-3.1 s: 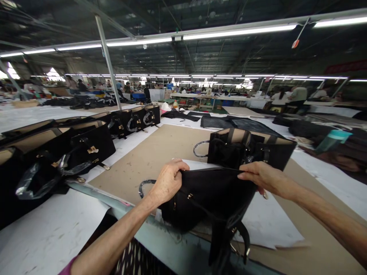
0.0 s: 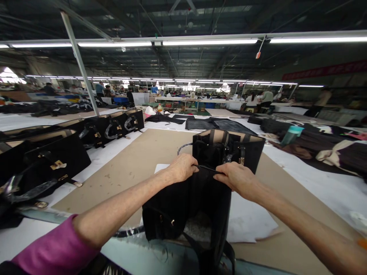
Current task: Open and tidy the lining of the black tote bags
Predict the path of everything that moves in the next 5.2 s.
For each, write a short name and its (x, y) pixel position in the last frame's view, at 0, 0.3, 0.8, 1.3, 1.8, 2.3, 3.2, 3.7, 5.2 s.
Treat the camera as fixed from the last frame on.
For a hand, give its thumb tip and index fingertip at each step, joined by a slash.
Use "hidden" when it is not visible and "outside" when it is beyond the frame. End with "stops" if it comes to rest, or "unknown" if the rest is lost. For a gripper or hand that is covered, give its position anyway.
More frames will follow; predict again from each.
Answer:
black tote bag: (192, 210) (190, 211) (192, 211) (189, 209) (187, 208) (182, 215) (185, 207) stops
left hand: (197, 170)/(196, 174) (195, 170)/(194, 175) (191, 169)/(192, 172) (185, 166)/(185, 168) (158, 188)/(157, 195) (172, 169)/(180, 163) (194, 166)/(196, 167) (194, 164)/(196, 166) (161, 166)/(160, 174)
right hand: (216, 176)/(223, 183) (208, 175)/(213, 178) (200, 170)/(206, 175) (196, 166)/(191, 167) (195, 164)/(199, 169) (201, 174)/(203, 175) (205, 172)/(207, 175) (202, 167)/(203, 171) (179, 164)/(184, 171)

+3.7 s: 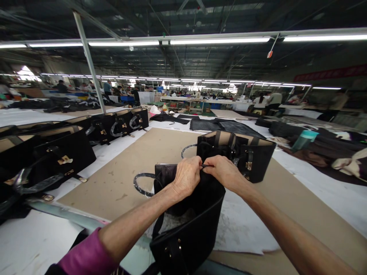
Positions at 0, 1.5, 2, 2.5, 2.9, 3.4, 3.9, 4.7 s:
black tote bag: (188, 214) (186, 214) (187, 216) (187, 217) (186, 219) (187, 221) (189, 220) (182, 219)
left hand: (199, 167)/(200, 169) (165, 168)/(163, 176) (173, 172)/(172, 174) (171, 171)/(171, 176) (169, 173)/(172, 179) (173, 175)/(172, 181) (173, 174)/(171, 182) (150, 182)/(154, 186)
right hand: (207, 170)/(208, 175) (183, 166)/(189, 174) (177, 171)/(189, 175) unknown

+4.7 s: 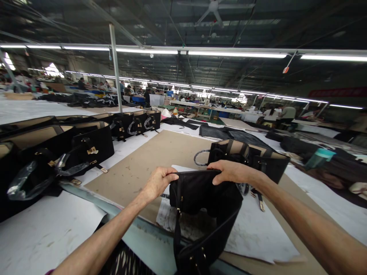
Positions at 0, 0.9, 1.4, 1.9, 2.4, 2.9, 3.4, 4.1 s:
black tote bag: (205, 212) (218, 199) (224, 192) (184, 205) (191, 207) (190, 199) (190, 194) (191, 193)
left hand: (177, 177)/(179, 182) (161, 175)/(162, 163) (185, 197)/(186, 182) (161, 172)/(168, 170) (185, 178)/(200, 171) (190, 166)/(190, 171) (190, 165)/(190, 168) (192, 164)/(192, 167)

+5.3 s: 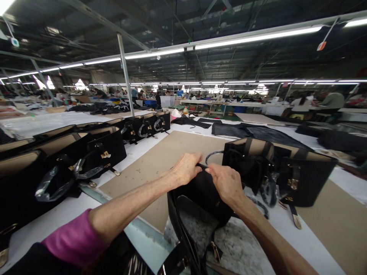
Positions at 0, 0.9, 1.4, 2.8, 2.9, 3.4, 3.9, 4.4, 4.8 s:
black tote bag: (196, 205) (197, 206) (193, 206) (201, 206) (201, 208) (210, 216) (230, 238) (229, 244) (218, 247)
left hand: (198, 169)/(199, 165) (193, 172)/(193, 175) (191, 173)/(193, 175) (193, 167)/(195, 171) (187, 170)/(191, 167) (152, 193)/(153, 179) (177, 220)/(179, 198) (174, 214)/(179, 204) (173, 217)/(175, 196)
right hand: (208, 169)/(211, 176) (213, 174)/(212, 174) (200, 171)/(201, 175) (199, 170)/(198, 167) (187, 174)/(186, 164) (196, 165)/(195, 168) (237, 184)/(239, 188) unknown

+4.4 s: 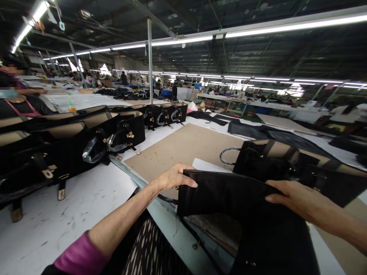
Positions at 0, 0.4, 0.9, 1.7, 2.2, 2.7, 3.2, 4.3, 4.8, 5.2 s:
black tote bag: (244, 218) (235, 216) (223, 214) (228, 215) (227, 215) (231, 216) (233, 218) (240, 218) (239, 214) (237, 214)
left hand: (196, 187)/(199, 181) (196, 189)/(197, 175) (192, 191)/(189, 176) (192, 175)/(192, 178) (192, 174)/(191, 175) (196, 175)/(195, 176) (203, 172)/(202, 178) (213, 174)/(214, 177) (218, 174)/(214, 177) (219, 173)/(216, 176)

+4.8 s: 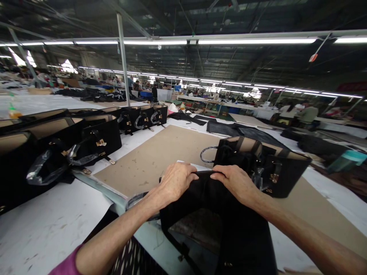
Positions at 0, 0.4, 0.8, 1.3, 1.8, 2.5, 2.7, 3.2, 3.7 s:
black tote bag: (218, 215) (217, 216) (215, 213) (213, 213) (213, 215) (214, 217) (209, 212) (218, 221) (215, 223)
left hand: (196, 177)/(193, 181) (198, 175)/(195, 179) (203, 174)/(201, 179) (202, 173)/(202, 178) (187, 175)/(186, 180) (186, 177)/(184, 185) (183, 177)/(180, 188) (177, 186)/(175, 195) (174, 187)/(170, 199)
right hand: (213, 175)/(215, 180) (212, 174)/(216, 181) (215, 175)/(211, 176) (214, 172)/(214, 179) (207, 172)/(211, 180) (195, 175)/(203, 181) (218, 174)/(226, 181) (225, 177)/(234, 187) (234, 183)/(246, 193)

